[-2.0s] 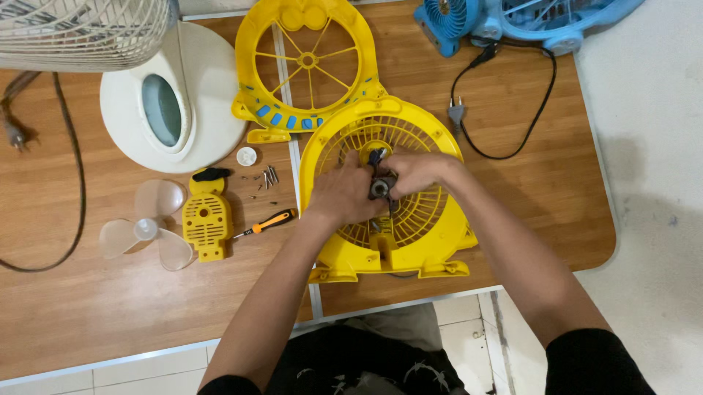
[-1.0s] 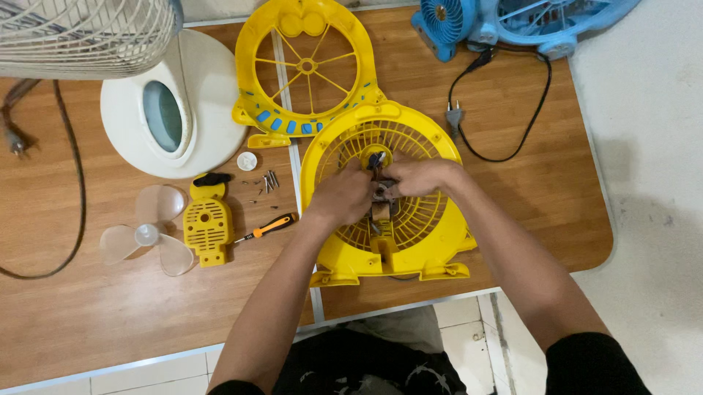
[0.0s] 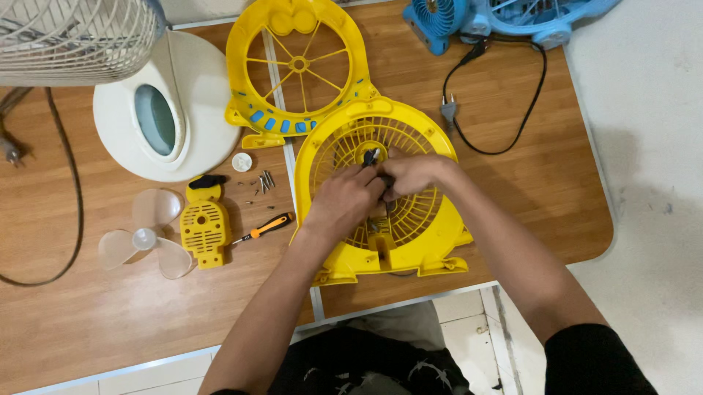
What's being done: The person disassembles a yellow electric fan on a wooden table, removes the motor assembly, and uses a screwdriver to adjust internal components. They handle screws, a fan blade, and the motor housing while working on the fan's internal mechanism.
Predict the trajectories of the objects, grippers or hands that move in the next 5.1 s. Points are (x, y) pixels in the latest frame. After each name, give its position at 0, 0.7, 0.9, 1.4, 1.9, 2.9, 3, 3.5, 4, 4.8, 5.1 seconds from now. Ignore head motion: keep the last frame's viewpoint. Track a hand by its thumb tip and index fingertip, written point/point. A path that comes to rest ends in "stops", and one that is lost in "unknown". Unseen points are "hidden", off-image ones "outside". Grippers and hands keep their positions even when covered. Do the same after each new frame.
left hand: (379, 207)/(378, 189) (374, 203)/(376, 186) (379, 209)/(374, 188) (373, 196)/(377, 189) (373, 197)/(376, 190) (376, 201)/(377, 192) (376, 200)/(381, 187) (375, 206)/(376, 180) (369, 191)/(377, 184) (372, 198)/(378, 193) (379, 208)/(379, 188)

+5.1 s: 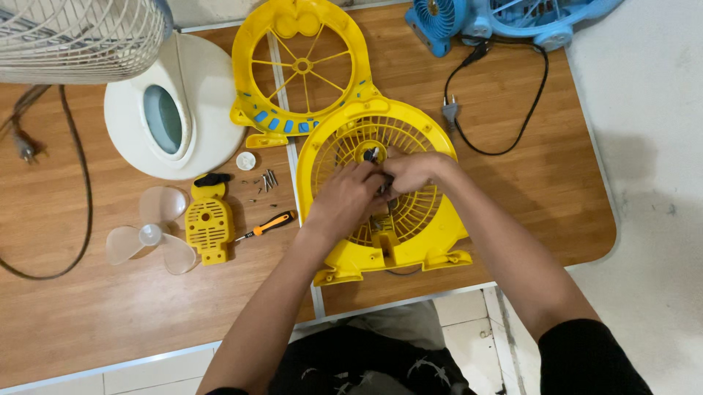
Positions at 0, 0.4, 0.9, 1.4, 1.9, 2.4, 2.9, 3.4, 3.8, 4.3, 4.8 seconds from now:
left hand: (379, 207)/(379, 187) (379, 211)/(380, 188) (372, 200)/(377, 177) (368, 193)/(375, 178) (368, 197)/(376, 194) (370, 196)/(375, 192) (369, 195)/(374, 190) (358, 202)/(360, 183) (360, 211)/(362, 185) (362, 213)/(362, 180) (365, 207)/(358, 182)
right hand: (388, 199)/(378, 187) (387, 201)/(380, 186) (383, 199)/(376, 187) (384, 196)/(382, 188) (386, 189)/(381, 185) (379, 190)/(374, 183) (392, 185)/(382, 184) (392, 183)/(383, 168) (394, 206)/(388, 179) (383, 193)/(379, 180) (377, 187)/(378, 180)

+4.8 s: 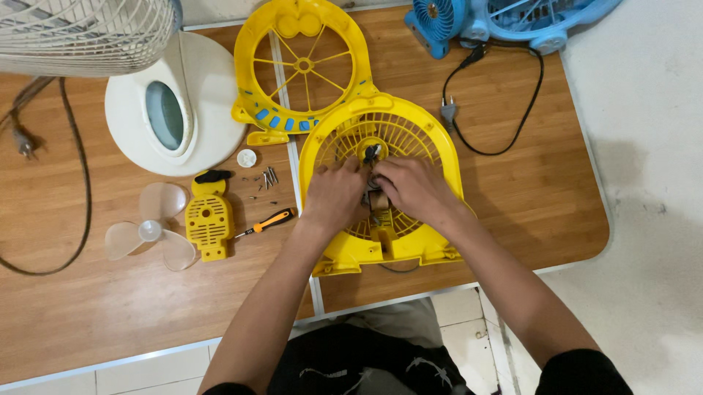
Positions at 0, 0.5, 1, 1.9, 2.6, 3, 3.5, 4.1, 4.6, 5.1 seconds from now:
metal fan motor with copper coil: (377, 193) (374, 193) (389, 184) stops
black motor bracket: (212, 176) (212, 176) (212, 176) (205, 176) (218, 172) (304, 173) (383, 172) stops
left hand: (366, 203)/(359, 178) (373, 202)/(362, 176) (291, 186)/(285, 162) (197, 189)/(186, 174) (218, 190)/(207, 166) (297, 187)/(292, 164) (375, 184)/(376, 163) stops
right hand: (378, 183)/(379, 176) (375, 185)/(377, 174) (303, 179)/(302, 167) (230, 175)/(227, 164) (239, 173)/(234, 161) (316, 183)/(313, 160) (396, 178)/(391, 162) (393, 179)/(392, 167) stops

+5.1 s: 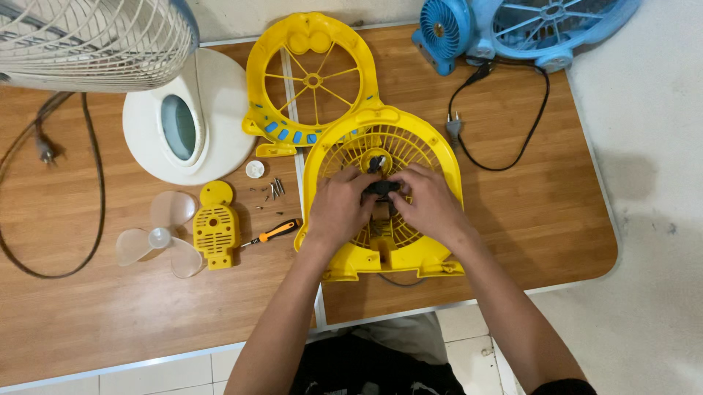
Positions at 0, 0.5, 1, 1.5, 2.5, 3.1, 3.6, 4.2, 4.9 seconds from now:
left hand: (372, 198)/(377, 180) (364, 197)/(377, 179) (361, 200)/(376, 180) (356, 196)/(362, 184) (360, 195)/(364, 181) (359, 187)/(369, 168) (367, 182)/(374, 165) (364, 184)/(376, 162) (362, 184)/(375, 159)
right hand: (392, 197)/(391, 183) (391, 196)/(390, 184) (393, 195)/(398, 183) (392, 193)/(398, 185) (398, 184)/(393, 175) (395, 187)/(383, 160) stops

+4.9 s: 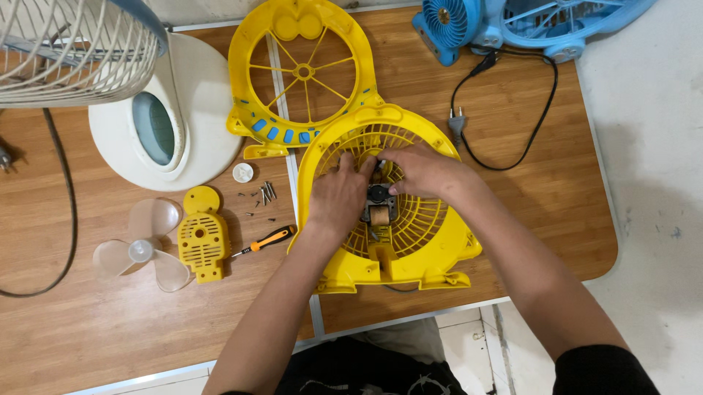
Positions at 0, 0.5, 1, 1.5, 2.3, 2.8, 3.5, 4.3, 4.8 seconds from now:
left hand: (356, 185)/(370, 157) (355, 187)/(364, 161) (356, 186)/(368, 156) (356, 179)/(369, 158) (359, 179)/(372, 158) (357, 181)/(372, 158) (359, 182)/(371, 157) (366, 173)/(376, 148) (368, 163)/(364, 156)

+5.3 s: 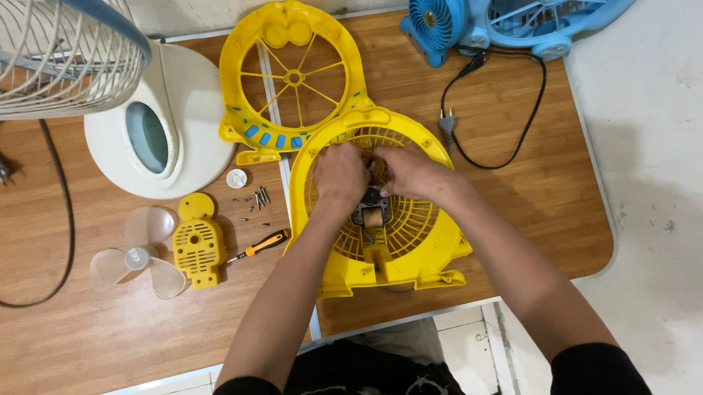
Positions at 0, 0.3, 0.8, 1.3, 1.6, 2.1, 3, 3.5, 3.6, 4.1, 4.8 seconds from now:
left hand: (360, 168)/(365, 159) (359, 173)/(356, 165) (348, 177)/(349, 166) (347, 179)/(355, 170) (349, 180)/(359, 171) (349, 178)/(355, 172) (347, 180)/(352, 174) (348, 179)/(352, 174) (348, 180)/(353, 173) stops

